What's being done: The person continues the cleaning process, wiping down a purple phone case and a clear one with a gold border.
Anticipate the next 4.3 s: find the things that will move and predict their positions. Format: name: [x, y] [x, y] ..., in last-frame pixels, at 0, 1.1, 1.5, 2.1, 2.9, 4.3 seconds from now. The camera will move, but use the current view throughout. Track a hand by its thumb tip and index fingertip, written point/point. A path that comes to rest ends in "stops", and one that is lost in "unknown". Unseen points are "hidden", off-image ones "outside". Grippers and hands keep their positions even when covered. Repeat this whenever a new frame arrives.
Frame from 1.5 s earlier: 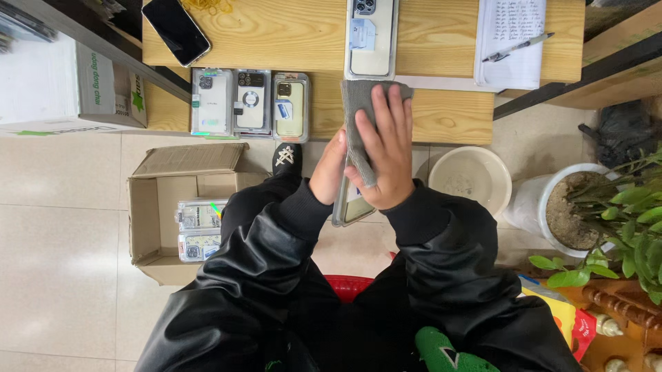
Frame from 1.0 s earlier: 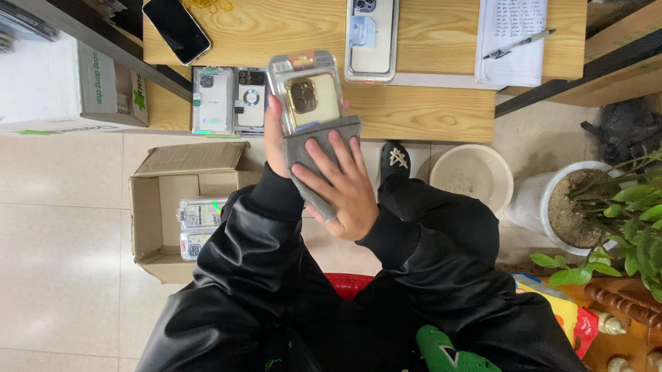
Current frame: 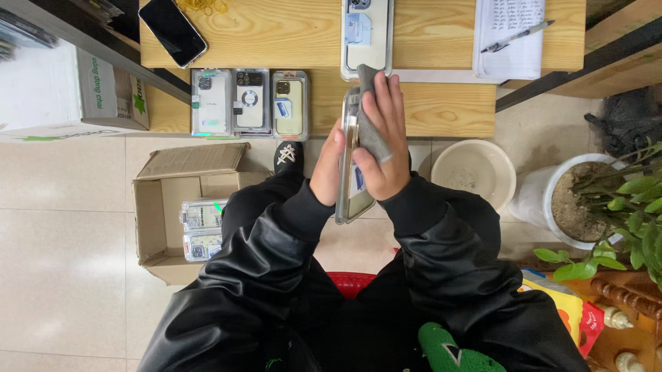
packaged gold-rimmed clear phone case: [354, 156] [327, 113] [355, 160] [302, 116] [357, 166] [324, 159]
gray cleaning cloth: [370, 116] [328, 151] [389, 99] [323, 157] [431, 119] [405, 146]
left hand: [341, 131]/[365, 112] [288, 97]/[342, 98] [344, 139]/[374, 117] [260, 103]/[321, 89] [344, 149]/[377, 115] [295, 122]/[358, 129]
right hand: [358, 152]/[368, 96] [315, 197]/[300, 154] [393, 130]/[392, 86] [307, 207]/[288, 171] [463, 117]/[436, 88] [420, 149]/[381, 132]

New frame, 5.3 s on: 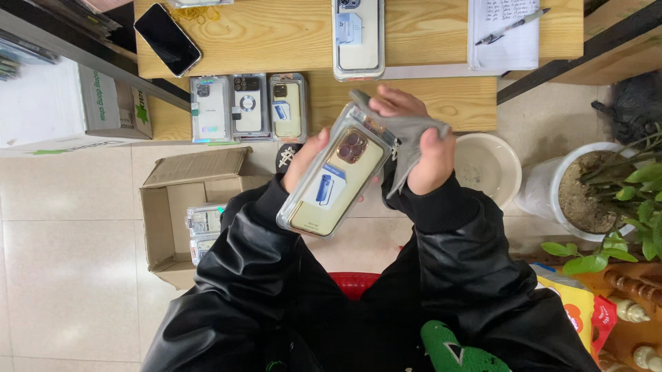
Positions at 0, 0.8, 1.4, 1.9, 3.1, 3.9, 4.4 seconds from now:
packaged gold-rimmed clear phone case: [337, 170] [324, 176] [326, 185] [314, 169] [283, 107] [295, 116] [340, 142]
gray cleaning cloth: [405, 136] [400, 148] [383, 135] [398, 142] [352, 159] [372, 149] [402, 135]
left hand: [326, 133]/[376, 148] [310, 131]/[367, 153] [320, 135]/[375, 163] [301, 124]/[357, 141] [232, 99]/[264, 72] [251, 115]/[306, 85] [312, 152]/[341, 115]
right hand: [439, 128]/[378, 116] [416, 138]/[368, 142] [398, 137]/[352, 130] [418, 129]/[371, 138] [362, 164]/[333, 143] [395, 126]/[359, 113] [439, 101]/[391, 90]

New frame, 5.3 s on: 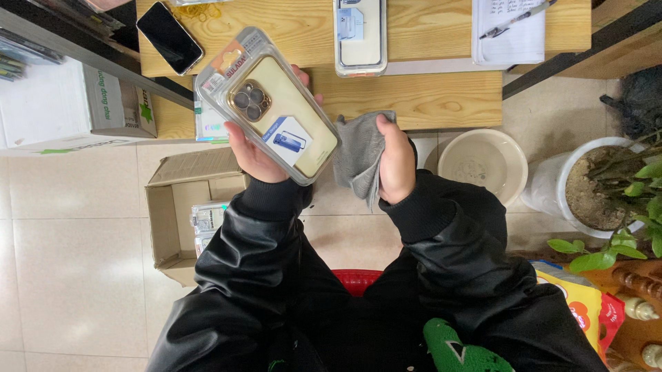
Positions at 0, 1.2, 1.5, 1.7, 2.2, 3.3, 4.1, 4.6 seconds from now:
packaged gold-rimmed clear phone case: [271, 107] [314, 126] [273, 119] [286, 119] [259, 114] [359, 144] [340, 127] [334, 124]
gray cleaning cloth: [361, 153] [369, 152] [347, 181] [358, 168] [345, 183] [391, 91] [354, 126] [353, 135]
left hand: [229, 131]/[268, 71] [334, 190]/[326, 105] [288, 173]/[279, 86] [298, 179]/[292, 88] [277, 155]/[258, 93] [349, 133]/[380, 126] [346, 135]/[336, 91] [329, 129]/[329, 89]
right hand: [383, 124]/[372, 123] [383, 118]/[365, 116] [363, 138]/[344, 138] [367, 129]/[350, 131] [357, 146]/[332, 150] [405, 115]/[391, 78] [372, 154]/[350, 115] [375, 139]/[346, 114]

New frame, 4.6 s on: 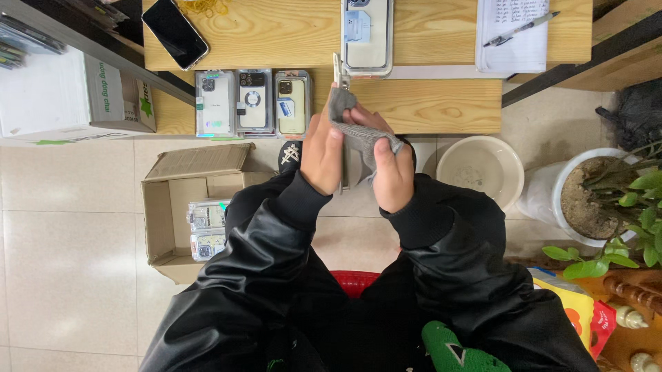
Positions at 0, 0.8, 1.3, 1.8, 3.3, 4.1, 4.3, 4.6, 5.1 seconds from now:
packaged gold-rimmed clear phone case: [340, 124] [300, 110] [300, 109] [355, 130] [333, 120] [300, 110] [330, 118] [357, 133] [355, 136]
gray cleaning cloth: [359, 136] [318, 166] [372, 149] [391, 134] [363, 160] [345, 171] [358, 165] [384, 145] [428, 119]
left hand: [335, 129]/[335, 90] [282, 97]/[288, 74] [289, 106]/[293, 63] [363, 146]/[349, 98] [342, 129]/[319, 90] [290, 97]/[290, 77] [335, 119]/[317, 90] [370, 152]/[347, 101] [346, 139]/[365, 101]
right hand: [382, 141]/[352, 115] [337, 174]/[319, 164] [421, 114]/[397, 122] [375, 133]/[380, 127] [351, 150]/[363, 151] [333, 173]/[348, 171] [350, 154]/[361, 153] [377, 131]/[387, 134] [438, 100]/[447, 108]

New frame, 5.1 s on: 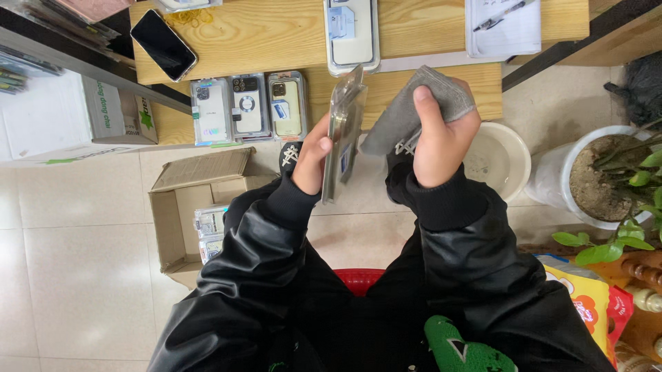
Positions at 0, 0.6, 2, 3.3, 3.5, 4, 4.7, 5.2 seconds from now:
packaged gold-rimmed clear phone case: [342, 134] [336, 152] [341, 134] [347, 153] [345, 143] [336, 130] [272, 121] [328, 132]
gray cleaning cloth: [412, 112] [355, 119] [380, 129] [385, 124] [394, 116] [344, 146] [312, 193] [373, 100]
left hand: [331, 138]/[351, 98] [311, 137]/[344, 124] [328, 154]/[357, 116] [334, 181]/[362, 129] [331, 168]/[359, 123] [330, 136]/[335, 100] [230, 108]/[287, 96] [303, 102]/[344, 102]
right hand: [421, 92]/[430, 99] [341, 165]/[324, 127] [391, 121]/[396, 109] [402, 119]/[380, 116] [411, 108]/[398, 99] [348, 142]/[341, 133] [324, 192]/[302, 198] [364, 127]/[365, 105]

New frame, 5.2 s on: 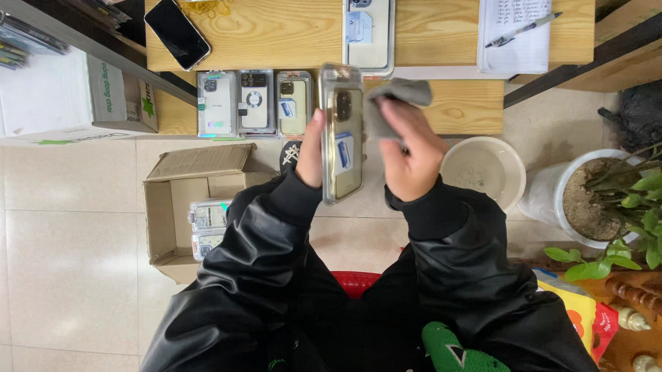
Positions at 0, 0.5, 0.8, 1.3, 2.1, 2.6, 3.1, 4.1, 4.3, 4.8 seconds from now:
packaged gold-rimmed clear phone case: [341, 132] [341, 146] [344, 139] [335, 118] [306, 121] [313, 120] [357, 170] [351, 176] [351, 169] [357, 141]
gray cleaning cloth: [393, 103] [364, 124] [345, 139] [337, 153] [383, 132] [387, 120] [399, 148] [411, 135] [412, 124] [416, 105]
left hand: [320, 101]/[358, 104] [323, 124]/[355, 116] [305, 119]/[358, 107] [297, 113]/[329, 106] [267, 112]/[314, 90] [290, 124]/[330, 91] [364, 174]/[380, 145] [359, 171]/[386, 147] [340, 171]/[378, 154] [320, 117]/[341, 116]
right hand: [382, 130]/[385, 108] [334, 183]/[332, 125] [318, 196]/[339, 121] [316, 207]/[306, 150] [423, 105]/[390, 90] [406, 110]/[409, 102] [409, 179]/[367, 139] [420, 146]/[380, 113] [414, 132]/[417, 97] [410, 131]/[426, 100]

